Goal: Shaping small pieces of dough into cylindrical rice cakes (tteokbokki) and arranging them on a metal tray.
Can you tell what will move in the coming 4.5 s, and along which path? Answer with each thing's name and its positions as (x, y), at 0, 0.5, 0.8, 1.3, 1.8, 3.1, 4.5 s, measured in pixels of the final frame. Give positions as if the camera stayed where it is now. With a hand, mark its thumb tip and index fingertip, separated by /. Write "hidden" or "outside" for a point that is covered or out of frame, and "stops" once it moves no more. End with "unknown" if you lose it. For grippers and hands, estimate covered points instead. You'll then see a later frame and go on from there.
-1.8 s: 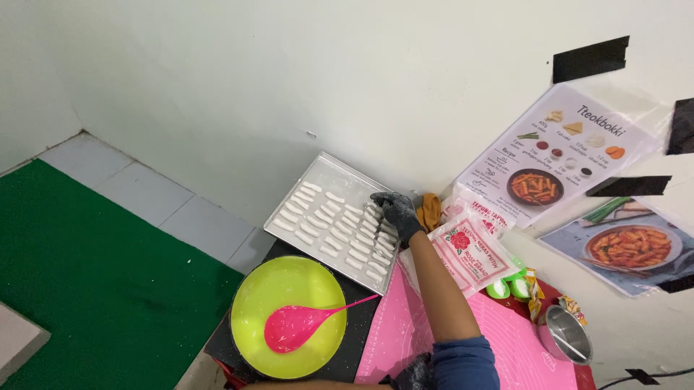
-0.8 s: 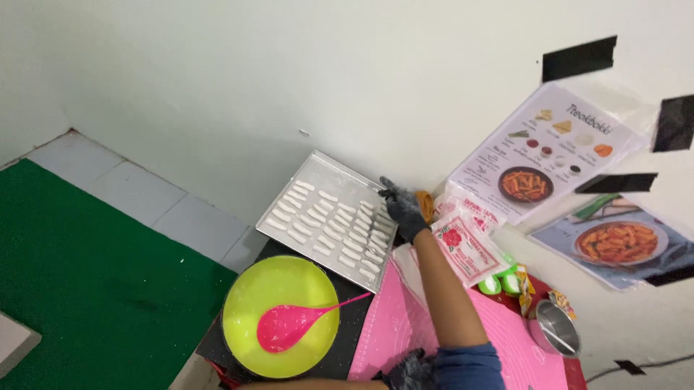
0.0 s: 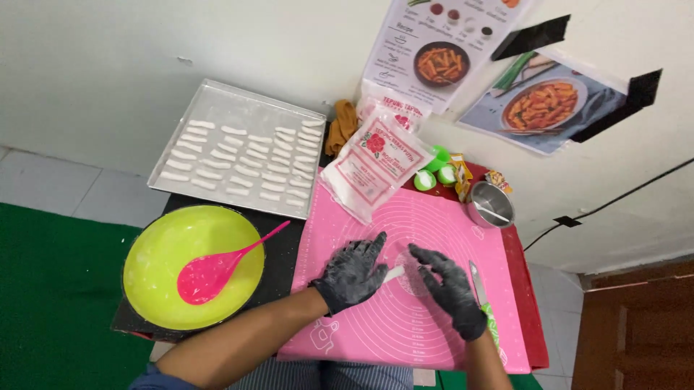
left hand: (386, 268)/(384, 234) (394, 280)/(400, 266) (398, 278)/(402, 268) (393, 280)/(386, 265) (393, 287)/(391, 258) (389, 280)/(381, 270) (357, 229)/(354, 214)
right hand: (420, 268)/(411, 248) (398, 277)/(392, 260) (399, 275)/(394, 260) (400, 275)/(393, 264) (402, 273)/(396, 258) (408, 270)/(403, 260) (376, 241)/(375, 215)

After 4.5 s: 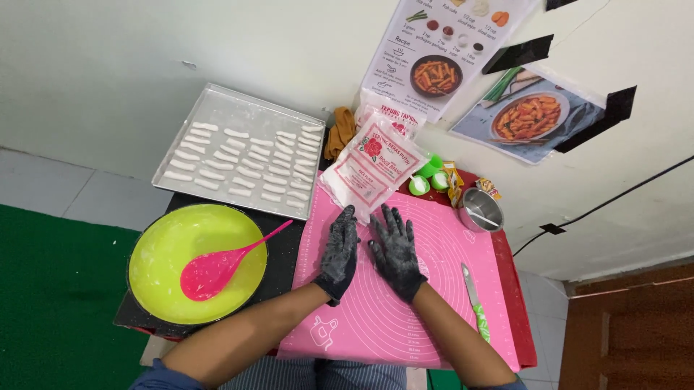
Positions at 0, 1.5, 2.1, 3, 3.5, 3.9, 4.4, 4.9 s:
left hand: (352, 231)/(350, 217) (349, 244)/(360, 225) (353, 245)/(365, 226) (363, 244)/(369, 229) (353, 233)/(340, 210) (355, 238)/(347, 215) (361, 240)/(366, 223) (374, 255)/(384, 243)
right hand: (371, 243)/(370, 217) (374, 284)/(382, 251) (384, 287)/(398, 250) (364, 263)/(366, 232) (368, 245)/(368, 222) (385, 294)/(390, 255) (472, 293)/(503, 277) (472, 302)/(480, 286)

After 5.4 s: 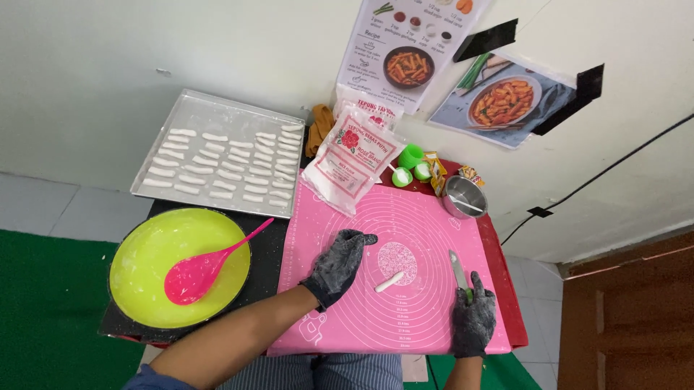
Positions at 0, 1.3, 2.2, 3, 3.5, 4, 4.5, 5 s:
knife with green handle: (464, 287) (458, 290) (407, 303) (406, 305) (403, 305) (402, 302) (404, 295) (410, 285)
white dough roll: (389, 282) (389, 282) (389, 282) (389, 282) (389, 282) (389, 282) (399, 276) (412, 267)
left hand: (356, 249)/(374, 239) (380, 307)/(388, 263) (380, 307)/(380, 254) stops
right hand: (463, 290)/(476, 274) (457, 296)/(463, 280) (412, 318)/(409, 297) (410, 318)/(407, 296) (408, 319)/(403, 296) (405, 317)/(403, 296) (408, 312)/(407, 294) (408, 300)/(412, 281)

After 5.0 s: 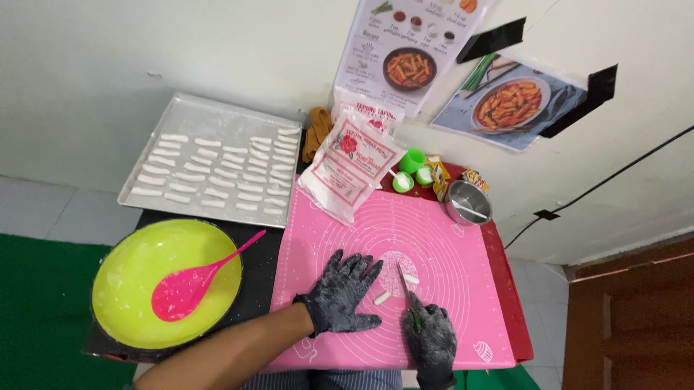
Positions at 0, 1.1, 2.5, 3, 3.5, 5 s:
knife with green handle: (409, 298) (460, 292) (467, 302) stops
white dough roll: (411, 278) (409, 278) hidden hidden (412, 293) (410, 290)
right hand: (407, 312)/(411, 291) (448, 291)/(449, 274) (397, 307)/(401, 278) (397, 287)/(396, 259) (421, 330)/(426, 297) (409, 303)/(432, 281)

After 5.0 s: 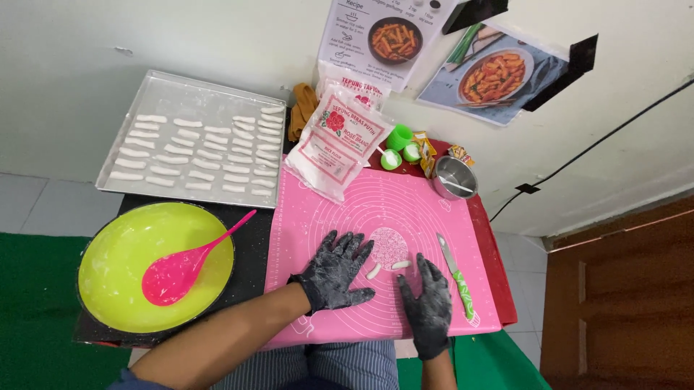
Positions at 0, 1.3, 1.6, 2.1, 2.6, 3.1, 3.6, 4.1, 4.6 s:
white dough roll: (400, 264) (404, 263) (398, 259) hidden hidden hidden (402, 240) (400, 246) (399, 253)
right hand: (400, 277)/(422, 255) (404, 266)/(423, 244) (402, 276)/(398, 248) (413, 303)/(403, 277) (404, 311)/(399, 281) (380, 242)/(377, 217) (400, 196)/(403, 180) (379, 221)/(385, 196) (414, 241)/(417, 214)

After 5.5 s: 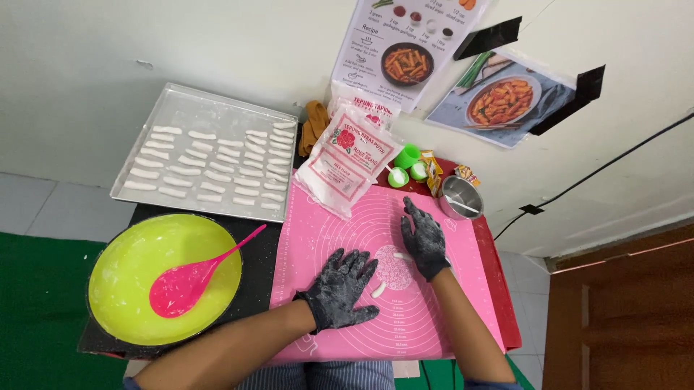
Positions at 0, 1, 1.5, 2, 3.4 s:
right hand: (405, 220)/(408, 200) (410, 265)/(404, 245) (406, 263)/(401, 243) (404, 267)/(400, 250) (406, 265)/(403, 255)

